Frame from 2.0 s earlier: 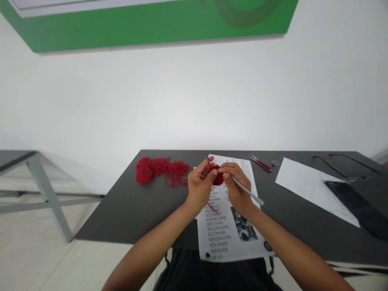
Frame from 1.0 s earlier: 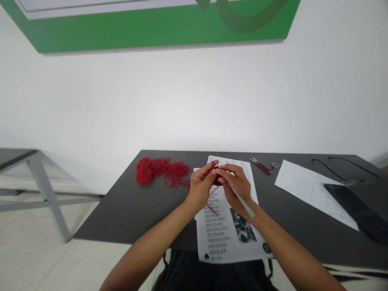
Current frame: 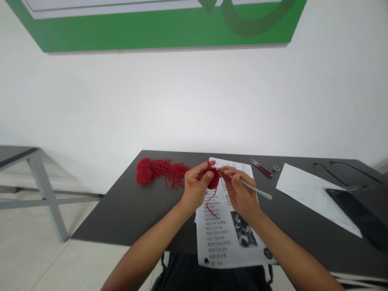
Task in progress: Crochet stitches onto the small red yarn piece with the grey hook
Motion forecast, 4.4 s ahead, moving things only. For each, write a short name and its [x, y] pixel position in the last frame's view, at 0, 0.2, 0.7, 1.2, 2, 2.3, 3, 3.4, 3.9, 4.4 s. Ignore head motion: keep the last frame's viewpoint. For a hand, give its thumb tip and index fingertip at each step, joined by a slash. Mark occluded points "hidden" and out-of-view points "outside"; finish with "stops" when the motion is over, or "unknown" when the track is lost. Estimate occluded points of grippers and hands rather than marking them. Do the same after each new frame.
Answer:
small red crochet piece: [212, 178] [211, 177] [210, 177] [215, 179] [220, 182] [220, 182] [220, 186] [222, 187] [228, 191] [229, 195]
grey crochet hook: [250, 187] [249, 193] [248, 195] [242, 177] [250, 191] [250, 189] [249, 186] [251, 187] [255, 169] [257, 164]
left hand: [214, 173]/[213, 162] [211, 172]/[211, 163] [206, 169]/[211, 166] [214, 173]/[217, 168] [213, 166]/[215, 168] [214, 171]/[215, 158] [217, 178]/[212, 154] [218, 179]/[210, 153] [225, 185]/[217, 155] [227, 187]/[222, 158]
right hand: [234, 175]/[224, 175] [229, 180]/[221, 179] [228, 184]/[221, 184] [236, 168]/[229, 178] [224, 175]/[225, 176] [223, 176]/[224, 176] [224, 182]/[226, 177] [225, 182]/[226, 179] [246, 170]/[234, 177] [247, 169]/[238, 178]

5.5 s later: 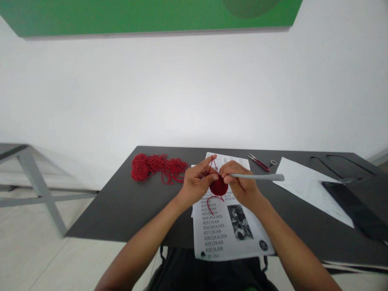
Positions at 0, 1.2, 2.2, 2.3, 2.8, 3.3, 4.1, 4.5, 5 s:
small red crochet piece: [219, 186] [214, 184] [211, 177] [209, 172] [200, 166] [201, 165] [200, 162] [206, 169] [214, 174]
grey crochet hook: [252, 176] [229, 189] [239, 190] [239, 189] [230, 192] [230, 194] [231, 189] [243, 174] [231, 193]
left hand: [220, 177]/[217, 155] [216, 171]/[214, 155] [215, 175]/[208, 147] [217, 176]/[205, 143] [207, 166]/[199, 141] [206, 163]/[200, 143] [205, 161]/[203, 144] [207, 164]/[205, 148] [217, 170]/[210, 151]
right hand: [224, 178]/[222, 182] [215, 181]/[211, 181] [215, 184]/[209, 172] [214, 182]/[210, 173] [211, 177]/[208, 178] [211, 177]/[206, 171] [214, 174]/[208, 166] [225, 165]/[219, 172] [217, 170]/[213, 167]

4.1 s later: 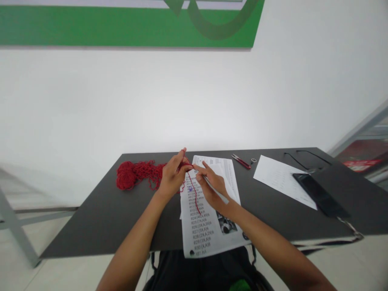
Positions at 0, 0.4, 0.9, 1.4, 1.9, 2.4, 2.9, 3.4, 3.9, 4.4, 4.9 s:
small red crochet piece: [185, 166] [190, 172] [197, 176] [190, 176] [187, 178] [183, 178] [190, 175] stops
grey crochet hook: [213, 188] [222, 174] [214, 192] [220, 184] [221, 183] [221, 181] [217, 175] [217, 174] [216, 169] stops
left hand: [190, 165]/[186, 149] [191, 168]/[189, 153] [200, 172]/[193, 155] [200, 181]/[194, 153] [196, 180]/[190, 150] [186, 178]/[190, 151] [201, 177]/[193, 152] [202, 175]/[195, 155] [201, 174]/[197, 170] [199, 174]/[195, 171] [196, 177]/[194, 173]
right hand: [197, 176]/[192, 169] [206, 167]/[201, 174] [200, 172]/[197, 170] [199, 177]/[199, 178] [200, 180]/[203, 180] [204, 179]/[205, 177] [206, 168]/[205, 173] [209, 166]/[205, 170] [212, 162]/[206, 167] stops

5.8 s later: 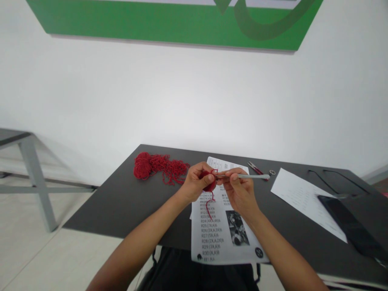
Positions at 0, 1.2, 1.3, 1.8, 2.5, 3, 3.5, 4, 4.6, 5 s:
small red crochet piece: [209, 180] [212, 180] [216, 183] [220, 184] [219, 181] [220, 183] [223, 184] [223, 189] [221, 187] [220, 185]
grey crochet hook: [244, 176] [244, 181] [244, 188] [242, 188] [243, 187] [245, 191] [250, 179] [253, 168] [258, 171] [258, 184]
left hand: [214, 178]/[211, 176] [222, 179]/[215, 154] [219, 176]/[214, 154] [221, 179]/[216, 158] [198, 159]/[215, 157] [219, 177]/[215, 154] [221, 178]/[216, 156] [223, 181]/[218, 156] [222, 180]/[216, 154] [220, 180]/[215, 154]
right hand: [233, 175]/[228, 176] [226, 176]/[224, 175] [220, 179]/[218, 177] [221, 175]/[225, 170] [222, 174]/[223, 173] [224, 176]/[224, 175] [227, 174]/[225, 174] [239, 170]/[232, 175] [236, 172]/[232, 175] [230, 178]/[226, 179]

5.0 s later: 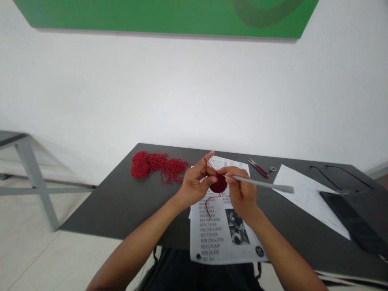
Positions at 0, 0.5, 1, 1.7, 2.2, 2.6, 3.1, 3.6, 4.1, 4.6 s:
small red crochet piece: [218, 184] [220, 184] [212, 176] [202, 167] [208, 174] [213, 177] [209, 186] [204, 177] stops
grey crochet hook: [258, 183] [243, 202] [251, 187] [238, 197] [246, 176] [228, 199] [246, 190] [244, 192] [248, 190] [247, 193]
left hand: [219, 179]/[213, 152] [218, 175]/[215, 155] [211, 167]/[206, 147] [209, 166]/[202, 145] [213, 170]/[208, 151] [218, 171]/[210, 151] [213, 182]/[213, 152] [210, 177]/[210, 148] [206, 177]/[214, 155] [201, 173]/[214, 158]
right hand: [228, 177]/[224, 178] [222, 182]/[218, 179] [224, 176]/[221, 176] [218, 181]/[216, 176] [229, 170]/[224, 172] [215, 178]/[212, 171] [222, 183]/[219, 184] [220, 181]/[218, 183] [228, 181]/[223, 182] [226, 184]/[222, 184]

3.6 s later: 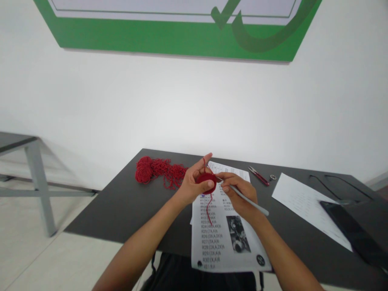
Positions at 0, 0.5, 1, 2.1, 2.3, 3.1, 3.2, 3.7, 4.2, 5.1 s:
small red crochet piece: [207, 183] [206, 184] [205, 183] [213, 184] [214, 184] [215, 182] [216, 183] [204, 173] [207, 175] [212, 187]
grey crochet hook: [244, 197] [248, 196] [248, 198] [254, 181] [255, 185] [239, 201] [238, 209] [235, 200] [249, 186] [248, 194]
left hand: [213, 183]/[212, 155] [209, 182]/[217, 161] [205, 178]/[217, 164] [225, 183]/[216, 163] [225, 184]/[216, 163] [222, 183]/[217, 163] [224, 181]/[218, 165] [211, 171]/[210, 160] [214, 172]/[212, 161] [219, 181]/[219, 166]
right hand: [222, 186]/[220, 188] [230, 187]/[225, 188] [228, 189]/[224, 190] [233, 175]/[228, 178] [230, 178]/[226, 180] [222, 184]/[216, 181] [223, 187]/[218, 182] [216, 184]/[214, 184] [229, 175]/[223, 179] [225, 185]/[221, 187]

